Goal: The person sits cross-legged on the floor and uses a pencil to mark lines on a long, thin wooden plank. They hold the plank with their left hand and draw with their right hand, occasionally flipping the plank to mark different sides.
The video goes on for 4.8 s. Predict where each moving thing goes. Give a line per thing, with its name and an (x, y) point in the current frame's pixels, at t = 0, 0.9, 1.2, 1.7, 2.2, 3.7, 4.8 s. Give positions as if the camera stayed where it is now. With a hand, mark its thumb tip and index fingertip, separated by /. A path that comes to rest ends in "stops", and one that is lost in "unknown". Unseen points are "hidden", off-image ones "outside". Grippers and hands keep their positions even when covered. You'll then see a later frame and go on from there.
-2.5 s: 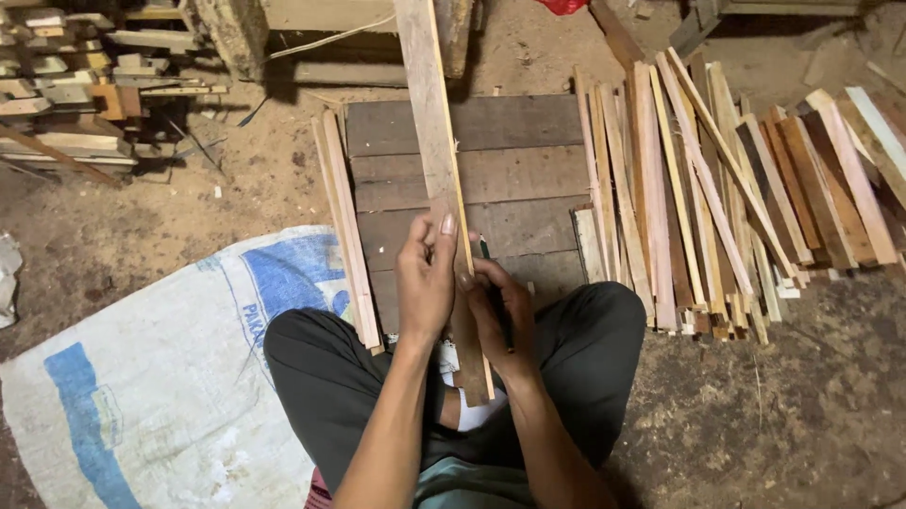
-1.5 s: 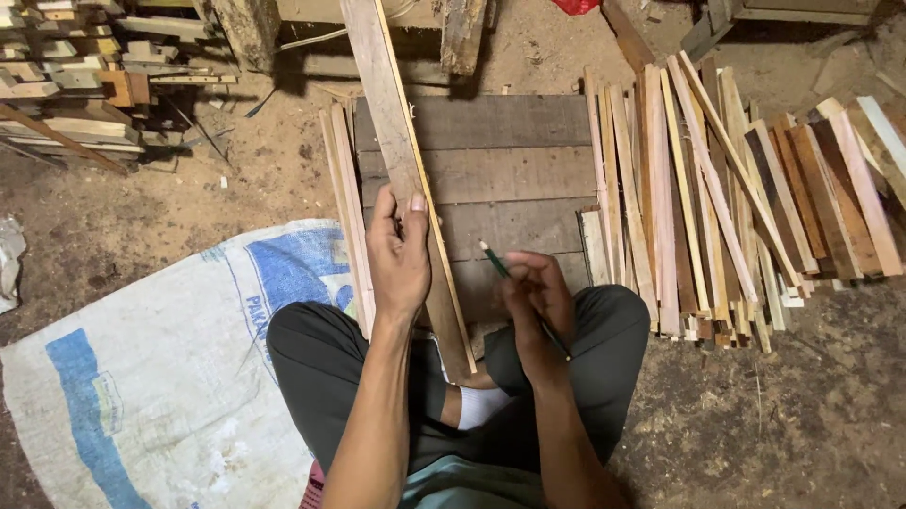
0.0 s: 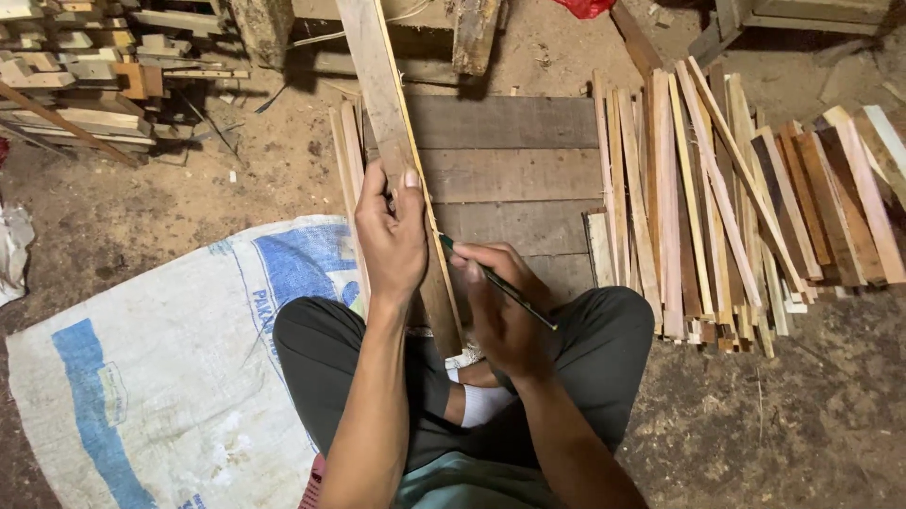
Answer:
long wooden plank with thin pale strip along its edge: (396, 153) (365, 127) (349, 121) (361, 120) (367, 129) (412, 164) (397, 178)
dark green pencil: (497, 281) (493, 302) (494, 346) (489, 299) (525, 312) (488, 293) (505, 265)
left hand: (409, 176)/(413, 152) (374, 135)/(390, 124) (356, 124)/(369, 126) (373, 129)/(386, 115) (382, 153)/(390, 150) (431, 206)/(441, 206) (409, 196)/(417, 180)
right hand: (477, 264)/(452, 253) (465, 287)/(444, 272) (467, 336)/(456, 335) (463, 283)/(442, 273) (491, 298)/(471, 288) (458, 291)/(463, 264) (489, 268)/(495, 242)

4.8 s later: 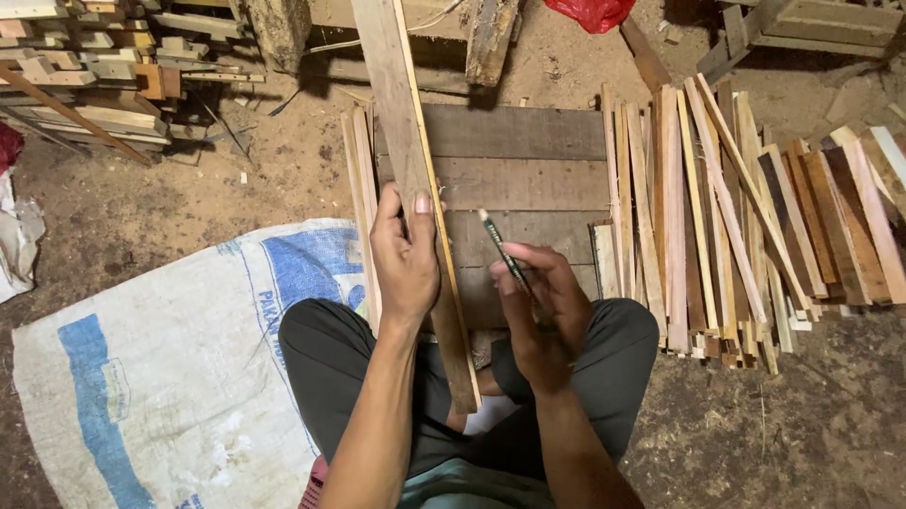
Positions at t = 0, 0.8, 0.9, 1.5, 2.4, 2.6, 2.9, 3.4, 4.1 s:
long wooden plank with thin pale strip along its edge: (412, 184) (418, 193) (411, 193) (414, 192) (394, 173) (384, 169) (415, 191) (429, 183) (408, 193)
dark green pencil: (517, 273) (511, 311) (511, 337) (502, 295) (499, 332) (508, 357) (515, 288) (500, 302) (491, 317)
left hand: (423, 202)/(431, 187) (423, 202)/(432, 192) (417, 190)/(430, 195) (419, 196)/(431, 187) (397, 176)/(407, 163) (387, 173)/(398, 187) (428, 212)/(433, 199) (431, 207)/(441, 195) (412, 198)/(429, 176)
right hand: (501, 276)/(507, 250) (488, 297)/(470, 281) (487, 322)/(472, 311) (478, 279)/(457, 263) (478, 316)/(459, 302) (480, 344)/(466, 338) (492, 285)/(485, 261) (471, 295)/(476, 267) (462, 315)/(464, 291)

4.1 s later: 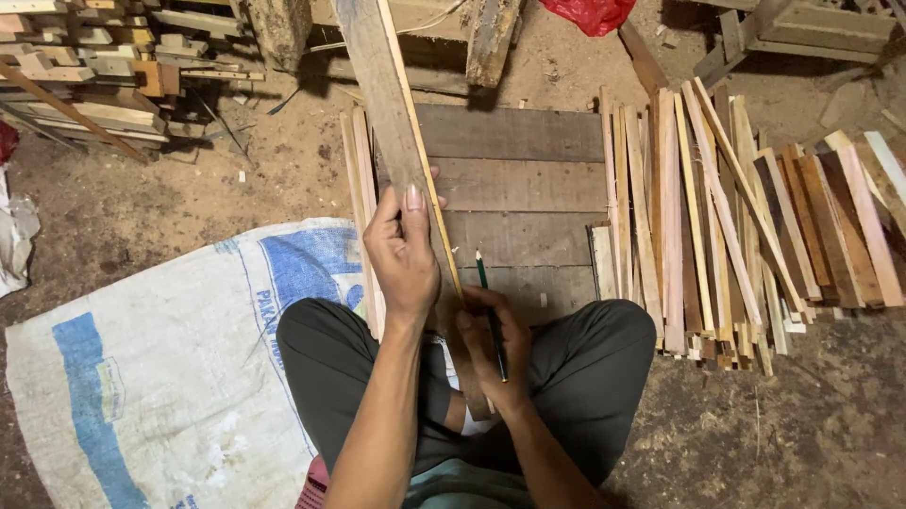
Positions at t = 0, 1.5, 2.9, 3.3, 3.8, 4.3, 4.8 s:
long wooden plank with thin pale strip along its edge: (411, 191) (413, 199) (404, 196) (419, 199) (429, 206) (404, 196) (438, 216)
dark green pencil: (491, 315) (514, 303) (516, 333) (508, 284) (525, 291) (513, 331) (498, 293)
left hand: (416, 195)/(432, 173) (416, 202)/(430, 182) (406, 197)/(424, 181) (427, 216)/(445, 202) (441, 223)/(456, 211) (410, 214)/(423, 198) (438, 235)/(448, 212)
right hand: (463, 313)/(465, 289) (492, 288)/(473, 275) (489, 319)/(474, 309) (483, 265)/(463, 246) (501, 271)/(481, 248) (492, 313)/(470, 303) (472, 292)/(473, 258)

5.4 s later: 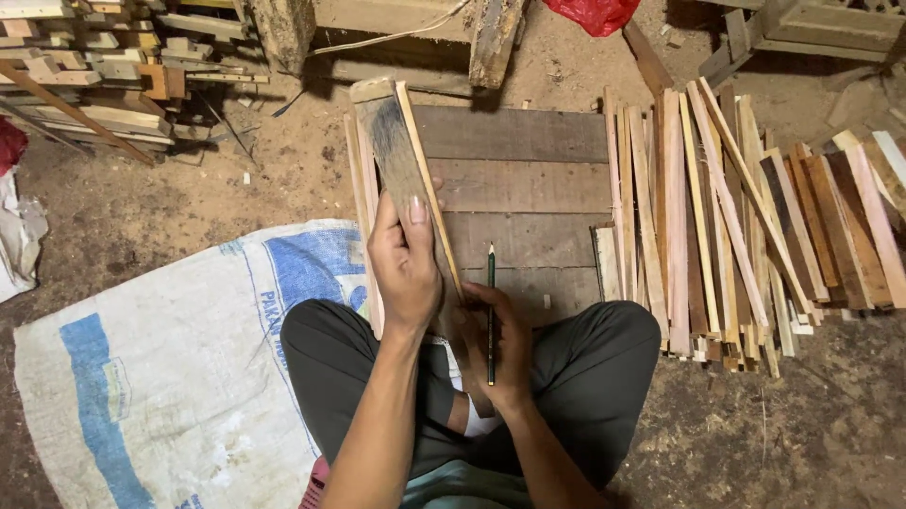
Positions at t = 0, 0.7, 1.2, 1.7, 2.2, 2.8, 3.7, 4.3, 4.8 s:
long wooden plank with thin pale strip along its edge: (428, 247) (452, 269) (464, 281) (450, 273) (439, 270) (451, 273) (444, 266) (445, 265) (414, 241)
dark green pencil: (491, 312) (532, 265) (546, 258) (534, 282) (515, 292) (517, 219) (513, 259) (508, 243) (538, 307)
left hand: (409, 206)/(427, 181) (449, 228)/(461, 216) (463, 244)/(475, 236) (444, 213)/(462, 200) (428, 210)/(446, 202) (447, 215)/(461, 213) (435, 209)/(447, 209) (437, 205)/(447, 189) (390, 180)/(403, 153)
right hand: (459, 314)/(462, 287) (512, 246)/(509, 230) (530, 235)/(514, 220) (508, 262)/(495, 249) (492, 270)/(475, 259) (493, 198)/(475, 188) (490, 243)/(472, 233) (482, 223)/(463, 211) (526, 299)/(502, 267)

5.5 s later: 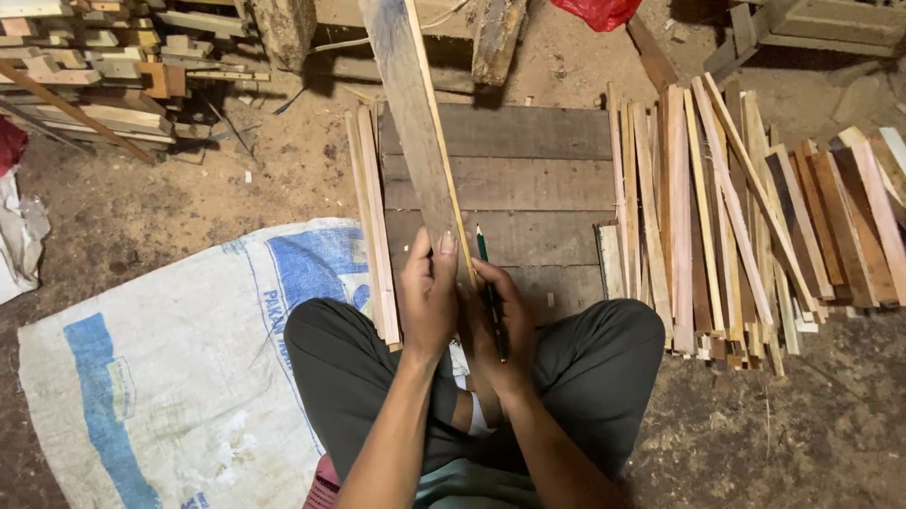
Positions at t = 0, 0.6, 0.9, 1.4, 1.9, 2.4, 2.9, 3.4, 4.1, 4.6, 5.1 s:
long wooden plank with thin pale strip along its edge: (435, 198) (434, 205) (440, 202) (417, 195) (414, 194) (387, 180) (391, 179) (424, 183) (426, 187) (406, 167) (388, 157)
dark green pencil: (491, 293) (548, 287) (532, 268) (514, 326) (505, 270) (533, 330) (480, 322) (486, 301) (521, 273) (529, 321) (512, 338)
left hand: (448, 235)/(464, 228) (445, 225)/(463, 213) (451, 230)/(468, 235) (419, 197)/(441, 188) (424, 198)/(445, 189) (382, 173)/(399, 152) (398, 179)/(414, 160) (437, 240)/(451, 241) (438, 231)/(454, 229) (417, 201)/(422, 230) (397, 183)/(405, 214)
right hand: (473, 290)/(475, 261) (516, 269)/(517, 253) (520, 254)/(495, 233) (496, 309)/(473, 293) (486, 252)/(459, 237) (524, 322)/(503, 303) (450, 319)/(457, 296) (459, 298)/(464, 270) (506, 259)/(480, 240) (515, 306)/(487, 295) (492, 323)/(475, 311)

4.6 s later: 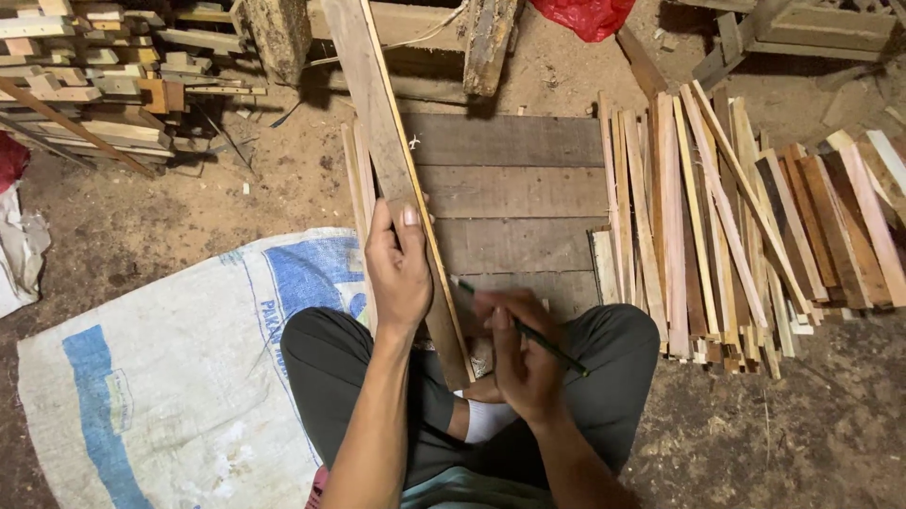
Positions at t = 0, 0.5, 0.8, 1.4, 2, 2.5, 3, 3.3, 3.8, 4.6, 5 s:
long wooden plank with thin pale strip along its edge: (396, 177) (379, 167) (381, 169) (351, 149) (336, 140) (343, 136) (372, 145) (412, 157) (407, 155) (395, 152) (405, 149)
dark green pencil: (520, 325) (504, 343) (515, 325) (509, 355) (507, 358) (499, 342) (479, 303) (480, 292) (537, 293) (530, 370) (524, 311)
left hand: (408, 210)/(413, 238) (387, 192)/(396, 222) (392, 189)/(401, 217) (362, 169)/(378, 177) (343, 160)/(361, 151) (344, 138)/(366, 139) (381, 163)/(402, 156) (428, 226)/(440, 210) (430, 239)/(439, 226) (419, 217)/(430, 220) (424, 222)/(434, 209)
right hand: (505, 311)/(478, 301) (484, 328)/(467, 317) (495, 307)/(472, 298) (488, 339)/(468, 335) (486, 344)/(464, 341) (481, 324)/(460, 316) (446, 312)/(455, 275) (458, 292)/(464, 260) (531, 291)/(518, 266) (504, 347)/(487, 340) (503, 296)/(483, 288)

